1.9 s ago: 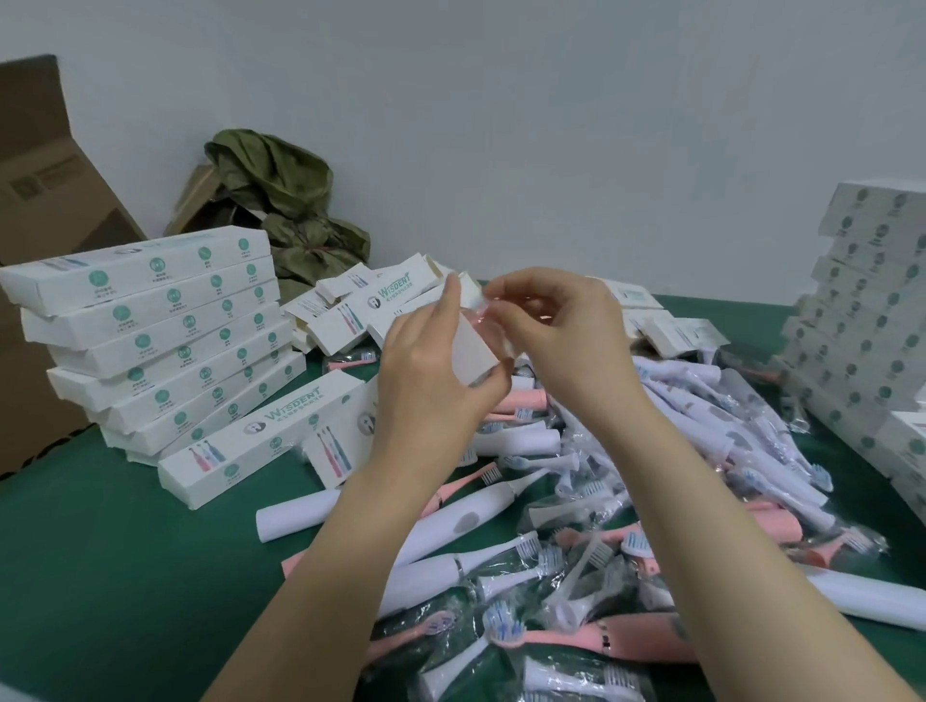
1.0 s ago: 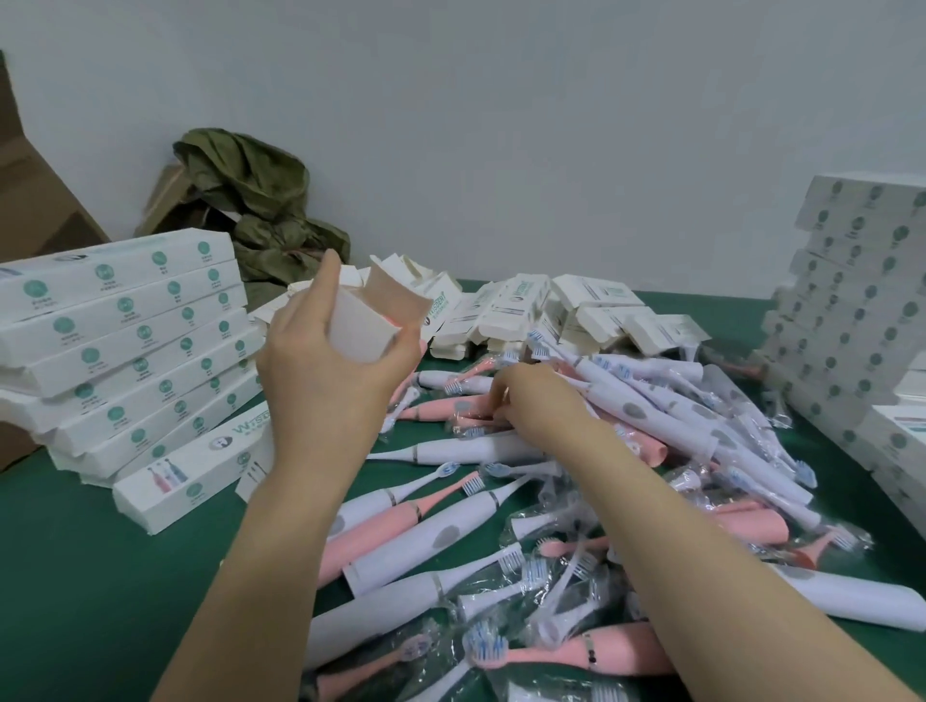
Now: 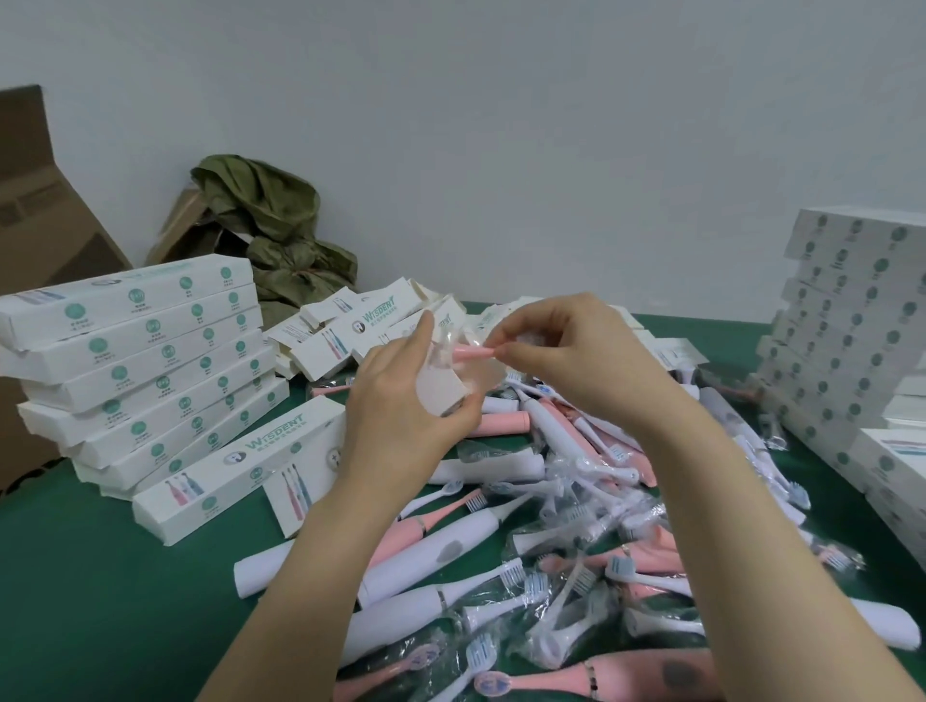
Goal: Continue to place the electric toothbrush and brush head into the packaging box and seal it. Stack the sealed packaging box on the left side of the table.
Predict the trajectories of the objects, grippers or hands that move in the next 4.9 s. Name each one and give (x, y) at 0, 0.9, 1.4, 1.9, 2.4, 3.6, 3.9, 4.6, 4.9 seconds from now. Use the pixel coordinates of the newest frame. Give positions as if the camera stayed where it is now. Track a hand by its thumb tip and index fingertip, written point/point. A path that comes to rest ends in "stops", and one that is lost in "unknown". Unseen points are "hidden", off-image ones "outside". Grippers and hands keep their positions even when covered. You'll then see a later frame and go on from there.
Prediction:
white Wisdent toothbrush box: (434, 388) (447, 394) (462, 362) (414, 351) (405, 376) (281, 409) (289, 406) (242, 425) (242, 425)
left hand: (466, 388)/(424, 310) (471, 405)/(437, 318) (519, 402)/(449, 280) (445, 347)/(438, 311) (468, 397)/(429, 357) (309, 448)/(291, 395) (310, 442)/(285, 394) (391, 355)/(380, 344) (409, 354)/(401, 345)
right hand: (499, 345)/(485, 352) (470, 364)/(424, 371) (504, 328)/(477, 317) (443, 320)/(414, 296) (472, 335)/(450, 301) (477, 434)/(472, 447) (477, 440)/(482, 462) (513, 425)/(512, 448) (516, 428)/(511, 446)

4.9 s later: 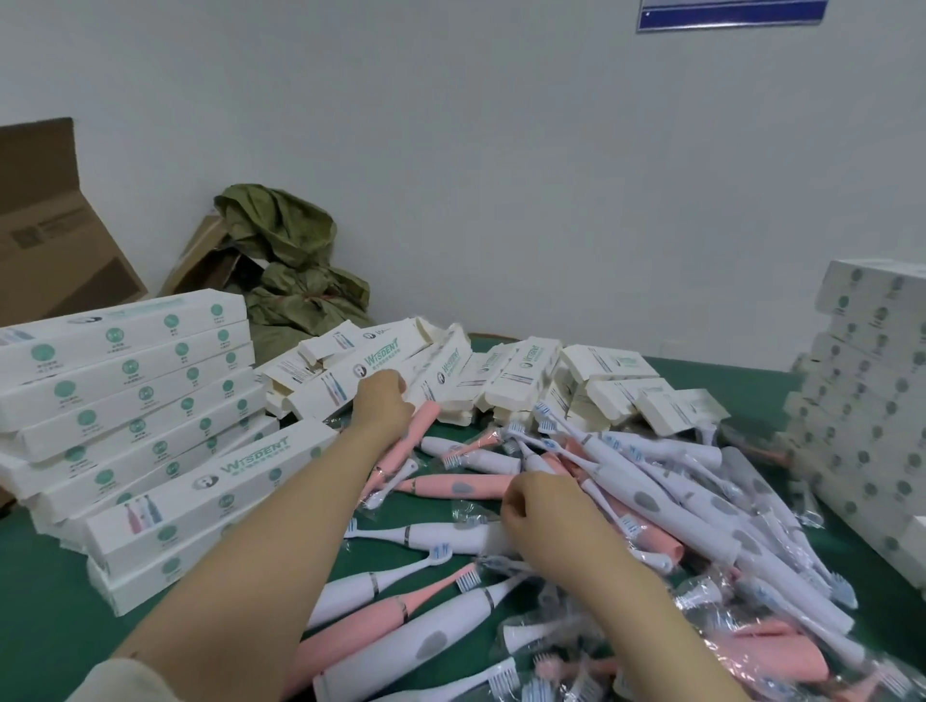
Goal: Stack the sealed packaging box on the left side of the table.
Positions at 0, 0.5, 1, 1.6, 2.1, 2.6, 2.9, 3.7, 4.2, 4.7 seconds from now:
white Wisdent toothbrush box: (437, 371) (419, 365) (453, 417) (525, 379) (488, 400) (480, 414) (473, 424) (449, 357) (445, 392) (478, 384)
left hand: (405, 397)/(398, 386) (443, 284)/(444, 259) (531, 369)/(536, 288) (579, 364)/(574, 345) (559, 412)/(507, 330) (546, 421)/(501, 337) (547, 422)/(511, 334) (379, 350)/(379, 280) (509, 435)/(472, 347) (461, 349)/(505, 365)
right hand: (514, 490)/(508, 509) (463, 456)/(504, 381) (446, 436)/(452, 376) (567, 309)/(528, 271) (554, 319)/(505, 308) (529, 348)/(489, 304) (539, 345)/(499, 304) (530, 387)/(522, 403) (533, 360)/(530, 388) (525, 338)/(491, 380)

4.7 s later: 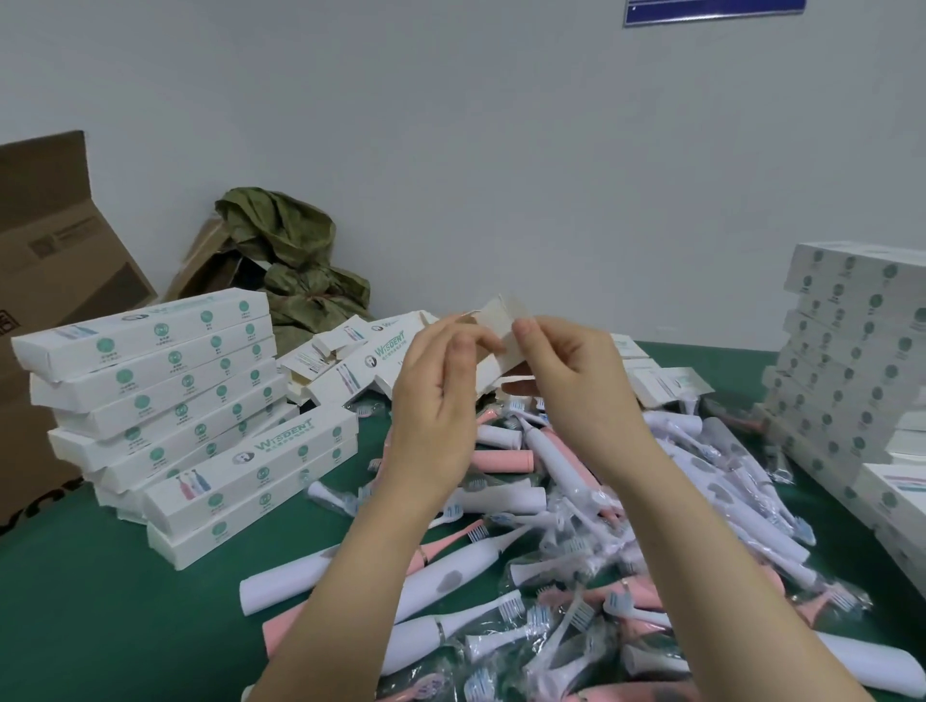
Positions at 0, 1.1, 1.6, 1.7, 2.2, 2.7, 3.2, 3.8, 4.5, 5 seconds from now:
white Wisdent toothbrush box: (485, 355) (388, 366) (399, 382) (399, 379) (464, 360) (467, 380) (441, 375) (418, 367) (425, 383) (450, 394)
white electric toothbrush: (489, 499) (489, 499) (463, 499) (477, 465) (607, 271) (542, 332) (485, 348) (435, 369) hidden hidden
wrapped white brush head: hidden (527, 524) (527, 524) (527, 524) (527, 524) (527, 524) (527, 524) (527, 524) (503, 515) (488, 385)
left hand: (470, 326)/(506, 339) (426, 360)/(391, 306) (436, 382)/(393, 330) (439, 382)/(394, 328) (485, 368)/(455, 322) (506, 388)/(462, 322) (492, 377)/(430, 316) (465, 378)/(413, 310) (467, 390)/(412, 324) (491, 412)/(445, 338)
right hand: (523, 317)/(494, 354) (517, 455)/(495, 459) (505, 488)/(504, 486) (516, 447)/(518, 436) (675, 259)/(706, 240) (561, 299)/(582, 233) (495, 344)/(516, 306) (468, 378)/(439, 370) (492, 513)/(490, 502) (513, 335)/(510, 345)

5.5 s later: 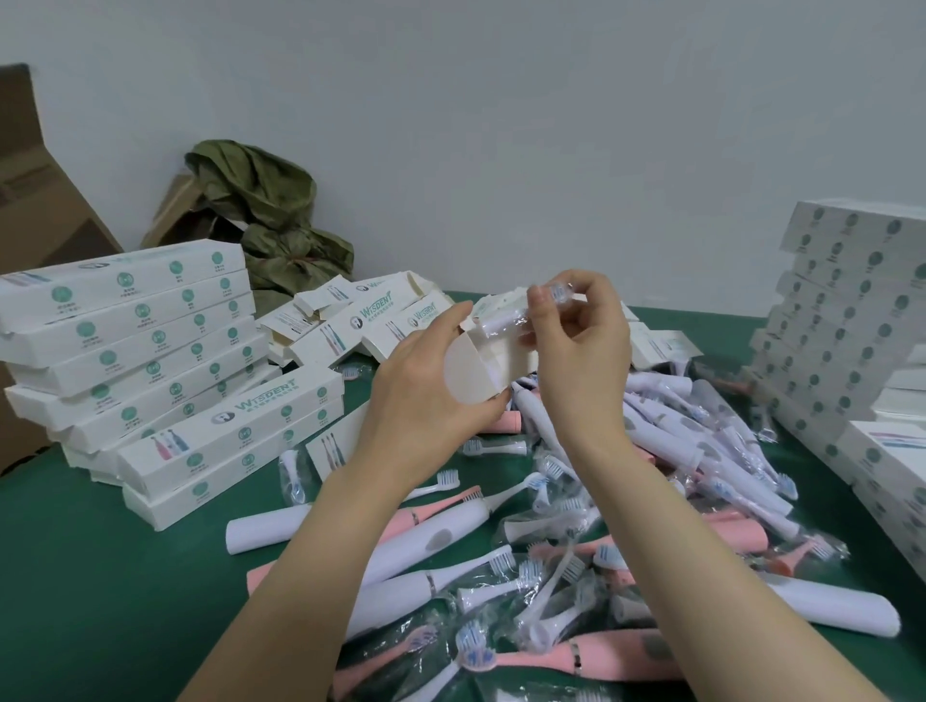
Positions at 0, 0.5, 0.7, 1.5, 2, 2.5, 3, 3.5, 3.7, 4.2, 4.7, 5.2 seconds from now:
white Wisdent toothbrush box: (467, 369) (453, 363) (445, 353) (407, 332) (427, 339) (436, 353) (449, 356) (448, 362) (454, 354) (451, 350) (455, 347) (449, 355)
white electric toothbrush: hidden hidden hidden (425, 336) hidden hidden hidden hidden (476, 358) (468, 350) hidden hidden
wrapped white brush head: (518, 313) (473, 335) (469, 322) hidden hidden hidden hidden hidden hidden hidden hidden hidden
wrapped white brush head: (495, 447) (495, 447) (495, 447) (474, 452) (532, 267) (483, 323) (478, 312) hidden hidden hidden hidden hidden
left hand: (506, 394)/(470, 302) (491, 382)/(450, 295) (483, 373)/(439, 286) (449, 343)/(384, 274) (468, 359)/(416, 285) (474, 370)/(424, 291) (494, 376)/(445, 289) (497, 382)/(457, 288) (506, 371)/(448, 284) (496, 350)/(439, 276) (488, 340)/(468, 291) (495, 371)/(459, 315)
right hand: (534, 283)/(544, 288) (467, 311)/(464, 319) (483, 311)/(480, 295) (477, 448)/(465, 435) (557, 251)/(564, 264) (530, 301)/(517, 290) (499, 291)/(506, 284) (467, 329)/(451, 341) (514, 295)/(509, 273) (507, 288)/(485, 321) (470, 312)/(451, 270) (498, 318)/(474, 271)

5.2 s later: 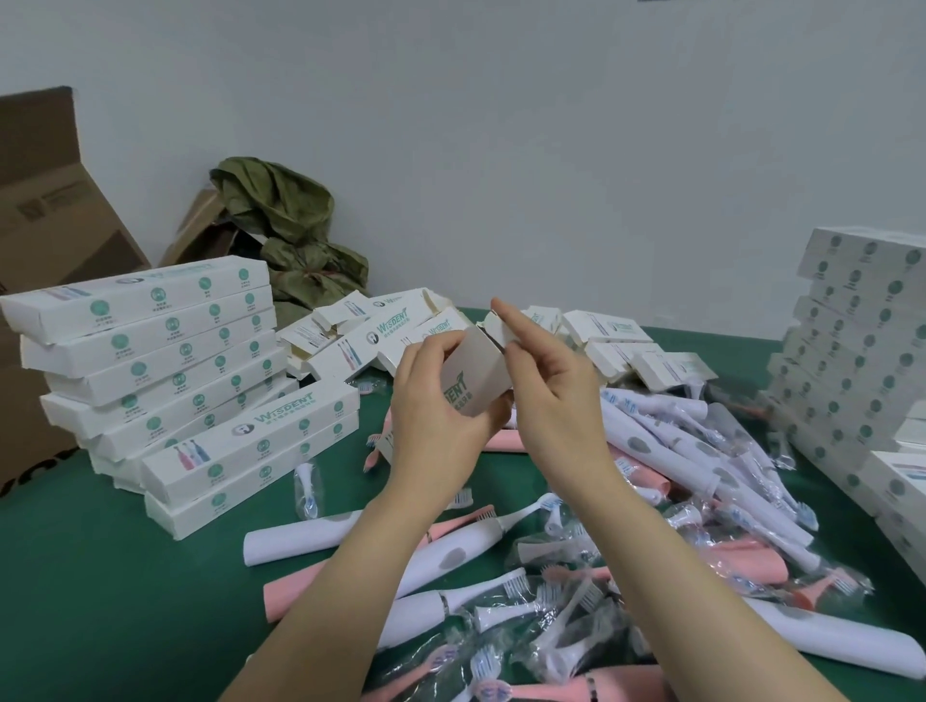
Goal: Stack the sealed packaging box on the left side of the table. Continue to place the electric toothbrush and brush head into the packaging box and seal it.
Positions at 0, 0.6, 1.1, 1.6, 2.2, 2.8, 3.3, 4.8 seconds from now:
white Wisdent toothbrush box: (466, 376) (453, 382) (370, 300) (289, 394) (249, 404) stops
white Wisdent toothbrush box: (420, 340) (420, 340) (420, 340) (420, 340) (451, 331) (473, 281) (495, 295) (499, 308)
left hand: (509, 393)/(476, 337) (495, 381)/(475, 333) (423, 344)/(387, 292) (314, 416)/(281, 369) (435, 359)/(418, 340) (446, 307)/(421, 269) (454, 351)/(475, 274) (532, 352)/(508, 305)
right hand: (514, 341)/(491, 294) (490, 372)/(486, 319) (554, 349)/(533, 340) (479, 458)/(483, 466) (526, 438)/(520, 453) (540, 429)/(527, 439) (495, 359)/(513, 263) (514, 300)/(490, 259)

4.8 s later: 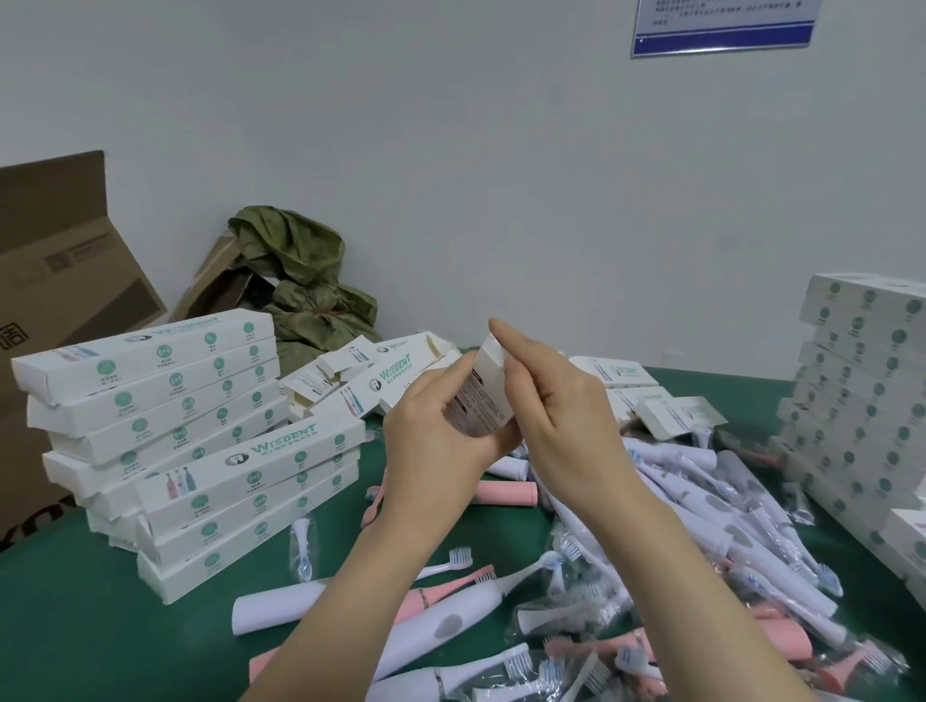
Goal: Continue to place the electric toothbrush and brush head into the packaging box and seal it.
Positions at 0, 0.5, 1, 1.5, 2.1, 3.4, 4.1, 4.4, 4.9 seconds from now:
white Wisdent toothbrush box: (477, 394) (452, 376) (482, 388) (490, 399) (464, 419) (393, 409) (435, 400) (433, 405) (383, 399)
pink electric toothbrush: (499, 494) (499, 494) (499, 494) (499, 494) (499, 494) (526, 388) (555, 324) (506, 345) (392, 391)
left hand: (528, 411)/(504, 362) (508, 380)/(451, 323) (379, 378)/(334, 355) (459, 390)/(486, 392) (500, 416)/(495, 370) (444, 406)/(429, 361) (468, 404)/(451, 358) (480, 407)/(461, 362) (415, 395)/(395, 350)
right hand: (509, 358)/(485, 316) (532, 336)/(503, 314) (554, 379)/(565, 390) (530, 342)/(534, 392) (504, 363)/(493, 387) (570, 369)/(583, 333) (607, 298)/(653, 274) (537, 320)/(577, 294) (522, 354)/(503, 376)

